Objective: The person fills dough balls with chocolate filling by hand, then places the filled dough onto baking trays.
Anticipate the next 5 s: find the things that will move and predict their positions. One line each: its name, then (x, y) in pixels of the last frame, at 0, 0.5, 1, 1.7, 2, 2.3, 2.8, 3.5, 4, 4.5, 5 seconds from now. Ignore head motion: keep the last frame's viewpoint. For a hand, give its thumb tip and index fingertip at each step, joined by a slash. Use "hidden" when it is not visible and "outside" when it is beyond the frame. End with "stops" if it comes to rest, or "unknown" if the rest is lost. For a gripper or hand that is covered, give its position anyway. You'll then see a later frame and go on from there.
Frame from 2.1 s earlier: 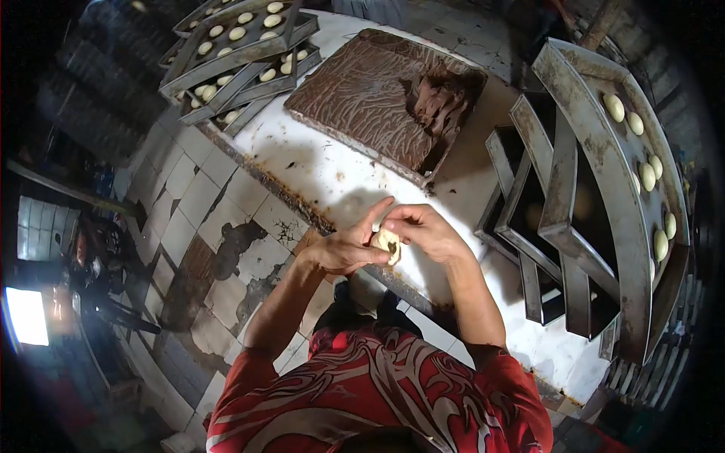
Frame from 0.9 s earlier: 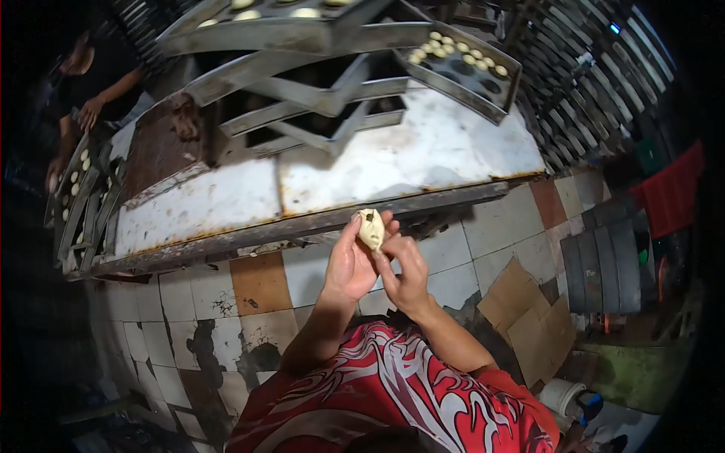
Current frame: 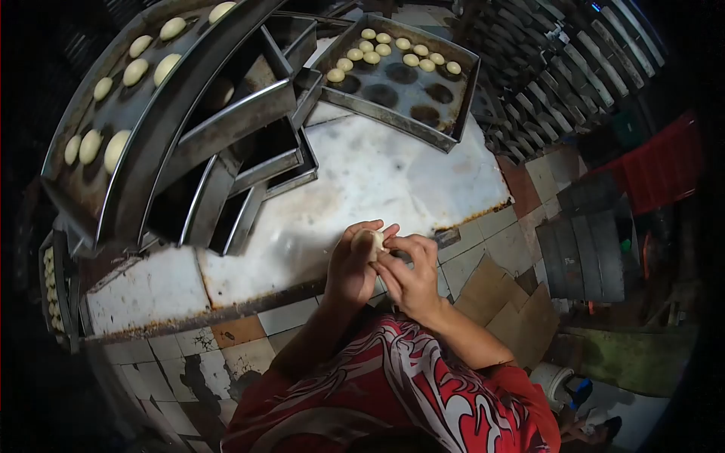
pale dough ball: (369, 243) hidden hidden hidden hidden hidden hidden hidden (541, 191) (546, 66) (67, 65)
metal baking tray: hidden hidden hidden (469, 95) (469, 95) (468, 94) (509, 68) (624, 25) (93, 32) (114, 40) (88, 97)
left hand: (365, 234)/(374, 225) (323, 213)/(305, 189) (359, 233)/(348, 221) (499, 116)/(496, 120) (446, 118)/(437, 122) (443, 116)/(443, 118) (505, 96)/(495, 93) (628, 149)/(632, 123) outside/(102, 92) unknown
right hand: (385, 263)/(383, 254) (344, 218)/(343, 212) (392, 226)/(392, 219) (549, 217)/(546, 218) (548, 212)/(545, 217) (541, 195)/(539, 199) (544, 198)/(542, 202) (518, 206)/(515, 208) (549, 180)/(543, 179) (570, 79)/(529, 32) unknown

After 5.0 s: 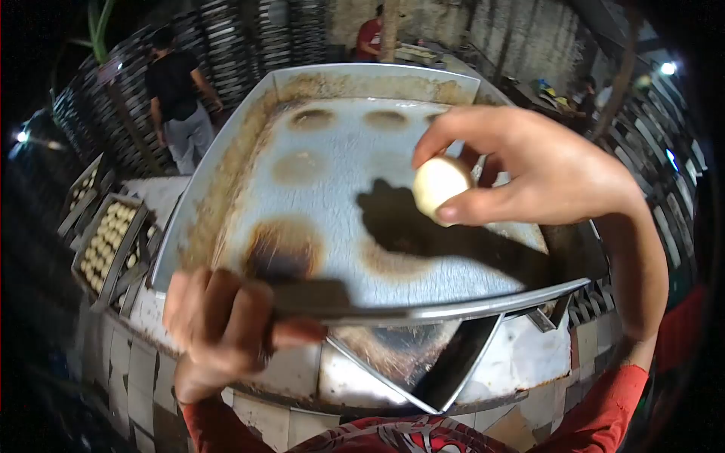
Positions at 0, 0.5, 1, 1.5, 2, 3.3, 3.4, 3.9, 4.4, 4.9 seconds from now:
pale dough ball: (442, 188) (410, 251) (423, 249) stops
metal baking tray: (374, 198) (386, 196) (334, 152) stops
pale dough ball: (496, 231) (496, 231) (496, 231) (492, 230) (420, 445) (221, 377) (207, 367) (174, 325) (171, 312) (165, 313)
metal spoon: hidden hidden hidden hidden hidden (244, 315) (244, 315) (233, 301) (204, 303) (196, 295)
left hand: (320, 334)/(247, 306) (317, 337)/(245, 308) (248, 417)/(219, 399) (383, 449)/(370, 445) (397, 451)/(410, 433) (236, 385)/(248, 367) (210, 377)/(227, 358) (178, 335)/(188, 329) (174, 317)/(184, 318) (168, 320)/(178, 318)
right hand: (459, 219)/(438, 172) (411, 291)/(397, 243) (608, 196)/(597, 198) (483, 230)/(491, 236) (429, 445)/(434, 432) (226, 345)/(220, 339) (209, 308)/(218, 310) (233, 300)/(236, 301) (203, 295)/(208, 297) (190, 289)/(194, 292)

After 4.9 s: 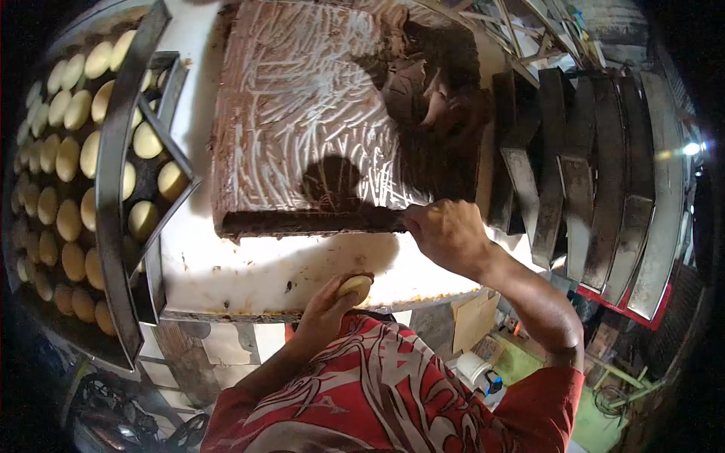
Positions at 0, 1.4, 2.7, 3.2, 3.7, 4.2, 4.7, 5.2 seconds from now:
pale dough ball: (355, 289) (418, 375) (544, 255) (561, 271) (580, 291) (600, 314) (676, 284) (659, 284)
metal spoon: (391, 217) (459, 230) (455, 247) stops
left hand: (355, 293)/(365, 275) (431, 410)/(426, 383) (546, 263)/(551, 255) (522, 288)/(526, 282) (531, 294)/(533, 286) (546, 306)/(541, 304) (409, 324)/(399, 320) (414, 311)/(405, 309)
right hand: (417, 222)/(425, 226) (458, 261)/(470, 249) (547, 271)/(547, 266) (546, 238)/(546, 241) (537, 260)/(540, 256) (606, 317)/(604, 312) (678, 291)/(676, 276) (671, 280)/(663, 269)

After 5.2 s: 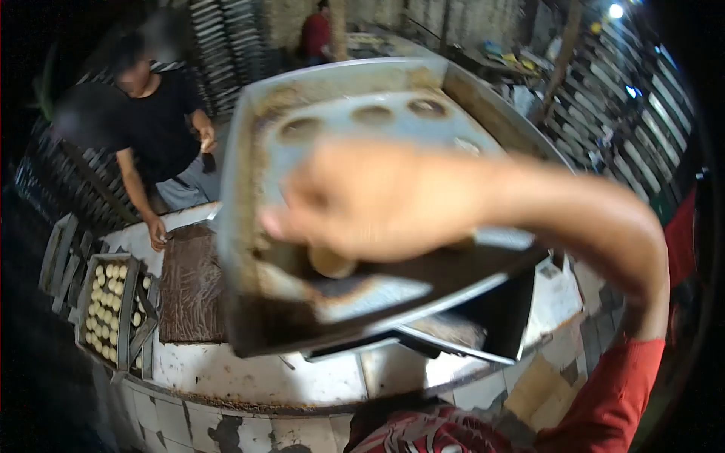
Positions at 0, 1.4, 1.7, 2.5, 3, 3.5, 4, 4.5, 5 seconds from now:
metal spoon: (285, 361) (285, 361) (285, 361) (244, 345) (240, 321) (233, 343) (282, 351) stops
pale dough ball: hidden (516, 295) (355, 441) (275, 390) (206, 358) (188, 344) (272, 409) (320, 437) (466, 354)
left hand: (328, 428)/(329, 429) (402, 431)/(408, 421) (357, 448)/(356, 434) (269, 406)/(260, 387) (182, 357)/(195, 348) (161, 354)/(170, 336) (255, 416)/(252, 393) (319, 450)/(316, 436) (478, 367)/(478, 355)
right hand: (292, 217)/(333, 222) (527, 304)/(530, 294) outside (242, 349)/(242, 348) (238, 320)/(243, 321) (244, 353)/(235, 351) (255, 403)/(254, 400) (324, 451)/(317, 446) (493, 383)/(491, 378)

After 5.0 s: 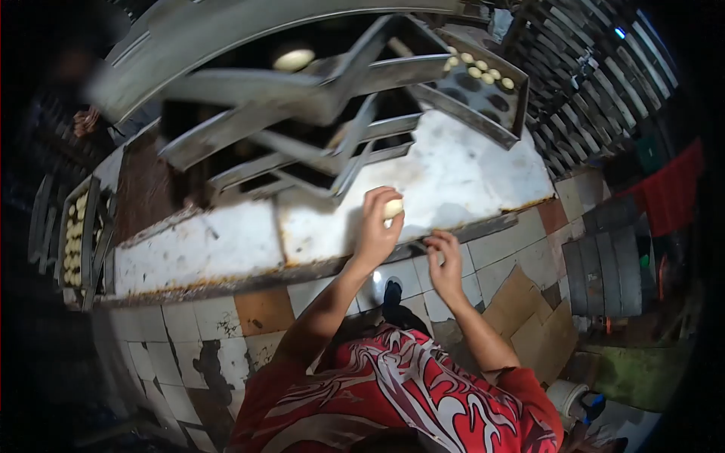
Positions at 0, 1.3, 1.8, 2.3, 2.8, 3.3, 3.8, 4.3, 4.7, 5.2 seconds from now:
metal spoon: (208, 226) (208, 226) (208, 226) (208, 226) (208, 226) (208, 226) (208, 226) (188, 154) (159, 212) (195, 207)
pale dough ball: (391, 208) hidden outside stops
pale dough ball: hidden hidden hidden (489, 75) (458, 147) (239, 372) (175, 277) (124, 245) (127, 213) (144, 244)
left hand: (400, 217)/(395, 198) (330, 234)/(339, 219) (348, 234)/(356, 224) (430, 213)/(423, 211) (392, 242)/(405, 218) (252, 365)/(246, 344) (208, 276)/(203, 267) (138, 247)/(147, 239) (113, 219)/(121, 208) (136, 247)/(139, 229)

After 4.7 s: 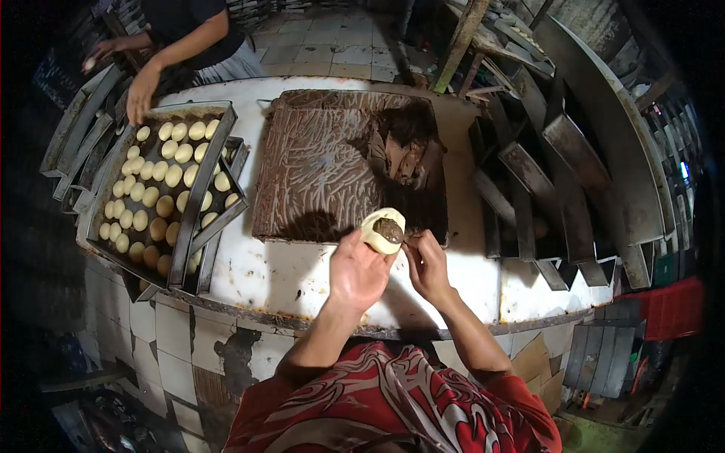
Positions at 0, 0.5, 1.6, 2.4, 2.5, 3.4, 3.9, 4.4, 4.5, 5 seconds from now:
metal spoon: (400, 236) (444, 246) (458, 263) stops
pale dough ball: (383, 230) (406, 283) (551, 315) hidden hidden (624, 142) (624, 142) (624, 142) (624, 142) hidden
pale dough ball: hidden hidden hidden hidden hidden hidden (605, 195) (607, 280) (582, 316) (493, 410)
left hand: (356, 230)/(380, 219) (426, 299)/(410, 265) (569, 322)/(569, 313) (571, 320)/(569, 306) (574, 320)/(573, 304) unknown
right hand: (409, 246)/(411, 244) (460, 266)/(457, 258) (558, 345)/(560, 339) (569, 280)/(568, 281) (568, 295)/(568, 290) unknown

